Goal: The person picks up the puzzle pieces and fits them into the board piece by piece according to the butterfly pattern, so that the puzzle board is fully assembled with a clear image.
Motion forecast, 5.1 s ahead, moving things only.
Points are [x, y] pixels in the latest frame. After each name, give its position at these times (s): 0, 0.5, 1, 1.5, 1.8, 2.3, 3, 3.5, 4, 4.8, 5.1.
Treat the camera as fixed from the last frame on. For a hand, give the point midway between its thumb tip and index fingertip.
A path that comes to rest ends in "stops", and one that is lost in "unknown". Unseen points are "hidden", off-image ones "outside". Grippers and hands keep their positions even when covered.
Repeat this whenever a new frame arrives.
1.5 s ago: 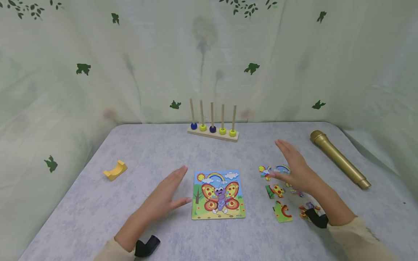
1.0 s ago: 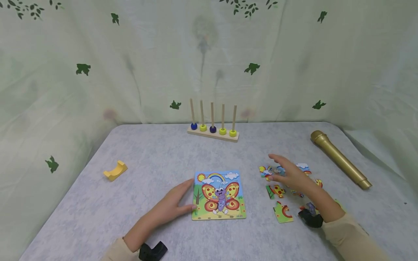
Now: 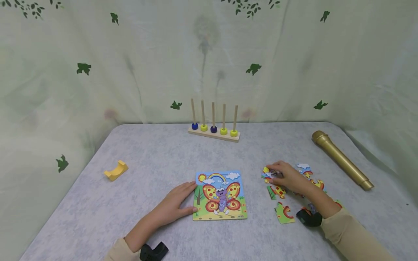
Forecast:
sun puzzle piece: [268, 173] [267, 170] [232, 179] [215, 189] [211, 187] [205, 181] stops
right hand: [261, 173] [260, 169] [226, 179] [209, 191] [206, 189] [202, 183] [201, 182] [231, 171] [272, 159] [279, 168] [277, 170]

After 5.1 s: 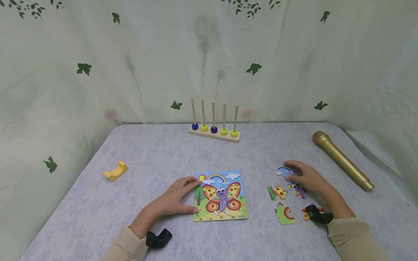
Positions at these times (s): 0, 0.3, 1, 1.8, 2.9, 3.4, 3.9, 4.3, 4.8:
rainbow puzzle piece: [285, 171] [284, 171] [281, 169] [242, 166] [217, 180] stops
right hand: [278, 170] [275, 170] [271, 169] [232, 166] [208, 181] [207, 181] [209, 181] [212, 181] [228, 170]

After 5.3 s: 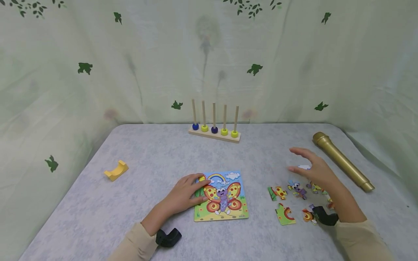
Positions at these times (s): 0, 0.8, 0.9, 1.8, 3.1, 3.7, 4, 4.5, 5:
cloud and wing tip puzzle piece: [304, 167] [305, 171] [305, 171] [308, 167] [234, 180] stops
right hand: [283, 159] [299, 169] [299, 170] [298, 165] [224, 180] stops

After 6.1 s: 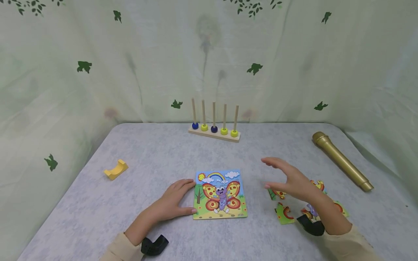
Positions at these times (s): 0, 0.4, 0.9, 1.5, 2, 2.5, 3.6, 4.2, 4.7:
tree and wing puzzle piece: [276, 194] [276, 194] [277, 192] [277, 191] [267, 183] [223, 190] [208, 192] stops
right hand: [257, 173] [266, 181] [264, 190] [262, 193] [251, 182] [208, 190] [200, 194] stops

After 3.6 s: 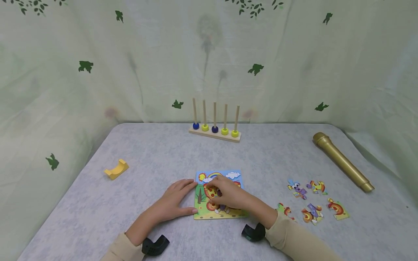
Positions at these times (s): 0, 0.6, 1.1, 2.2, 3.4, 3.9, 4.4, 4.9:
butterfly face puzzle piece: [297, 188] [297, 188] [297, 188] [297, 188] [297, 189] [296, 187] [282, 183] [235, 185]
right hand: [201, 194] [201, 192] [202, 193] [281, 178] [289, 188] [286, 187] [273, 182] [226, 185]

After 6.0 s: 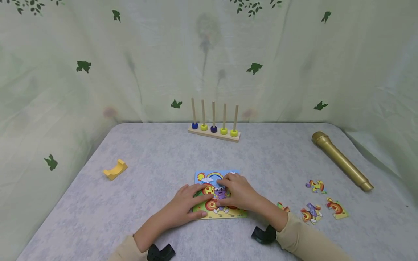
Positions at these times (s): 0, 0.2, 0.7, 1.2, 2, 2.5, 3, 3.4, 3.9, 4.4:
yellow wing puzzle piece: [315, 186] [315, 186] [315, 186] [315, 186] [315, 186] [315, 186] [315, 186] [315, 186] [287, 177] [237, 190]
right hand: [210, 193] [211, 191] [211, 191] [227, 178] [303, 175] [306, 182] [304, 186] [304, 185] [278, 178] [227, 191]

